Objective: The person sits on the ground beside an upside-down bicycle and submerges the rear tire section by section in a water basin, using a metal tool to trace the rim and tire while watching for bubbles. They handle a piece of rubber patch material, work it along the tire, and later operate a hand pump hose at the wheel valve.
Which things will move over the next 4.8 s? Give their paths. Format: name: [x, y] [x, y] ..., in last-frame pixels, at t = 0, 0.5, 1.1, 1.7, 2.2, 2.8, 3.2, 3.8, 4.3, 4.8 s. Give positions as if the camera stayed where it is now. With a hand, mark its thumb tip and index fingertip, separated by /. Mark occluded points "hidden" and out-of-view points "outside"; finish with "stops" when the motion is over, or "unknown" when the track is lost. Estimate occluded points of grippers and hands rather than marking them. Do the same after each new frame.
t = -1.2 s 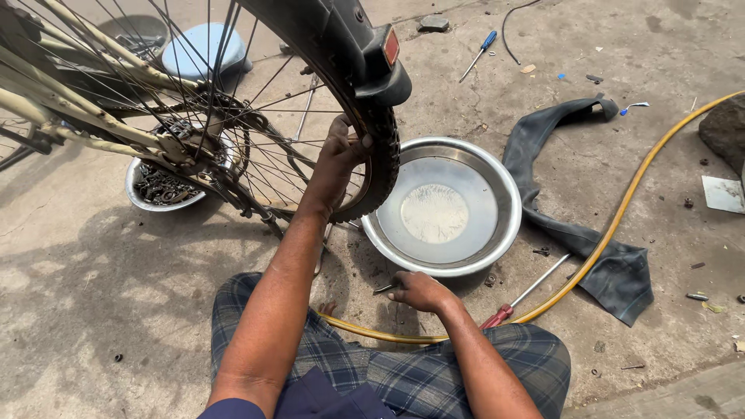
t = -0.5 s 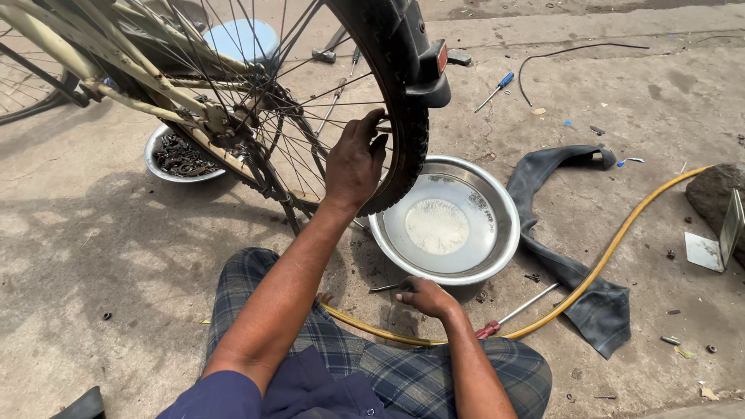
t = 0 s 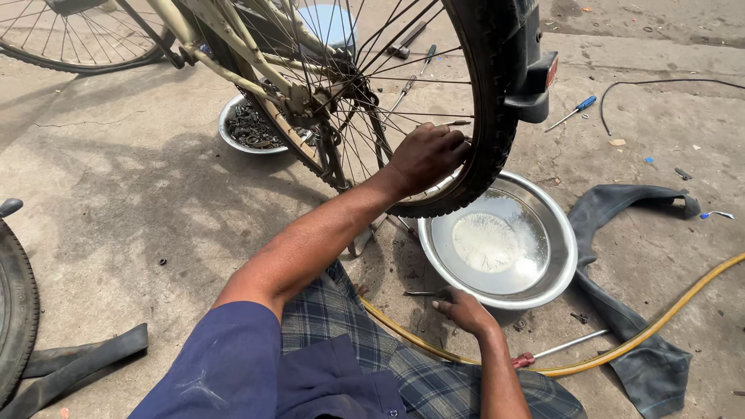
rear wheel of the cream bicycle: [355, 84] [363, 84] [358, 74] [358, 67] [356, 75] stops
left hand: [465, 155]/[467, 146] [455, 147]/[465, 143] [485, 104]/[470, 96] [513, 124]/[501, 110] [280, 238]/[278, 228] outside/[243, 415] outside/[236, 410] outside outside outside/[213, 402]
right hand: [433, 304]/[438, 294] [433, 305]/[438, 296] [432, 299]/[436, 293] [436, 305]/[441, 305] [401, 313]/[404, 307] [470, 235]/[471, 219] [422, 262]/[428, 239] [370, 298]/[368, 279] [367, 302]/[370, 279] [413, 202]/[415, 150]

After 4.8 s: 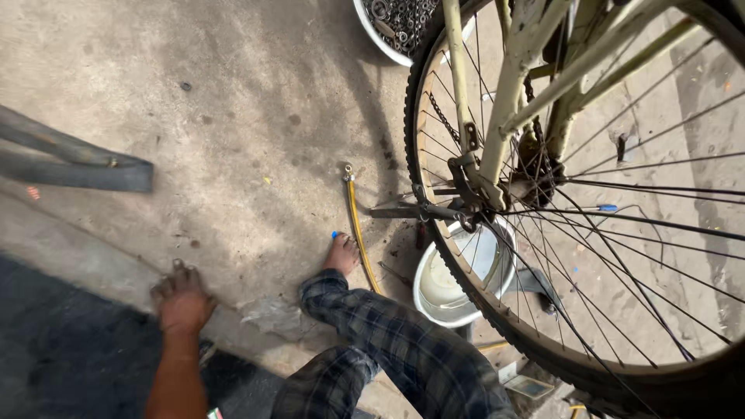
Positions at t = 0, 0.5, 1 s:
left hand: [221, 289]/[193, 250] [482, 314]/[464, 263] [283, 155]/[243, 125]
right hand: [457, 314]/[498, 287] [625, 282]/outside outside

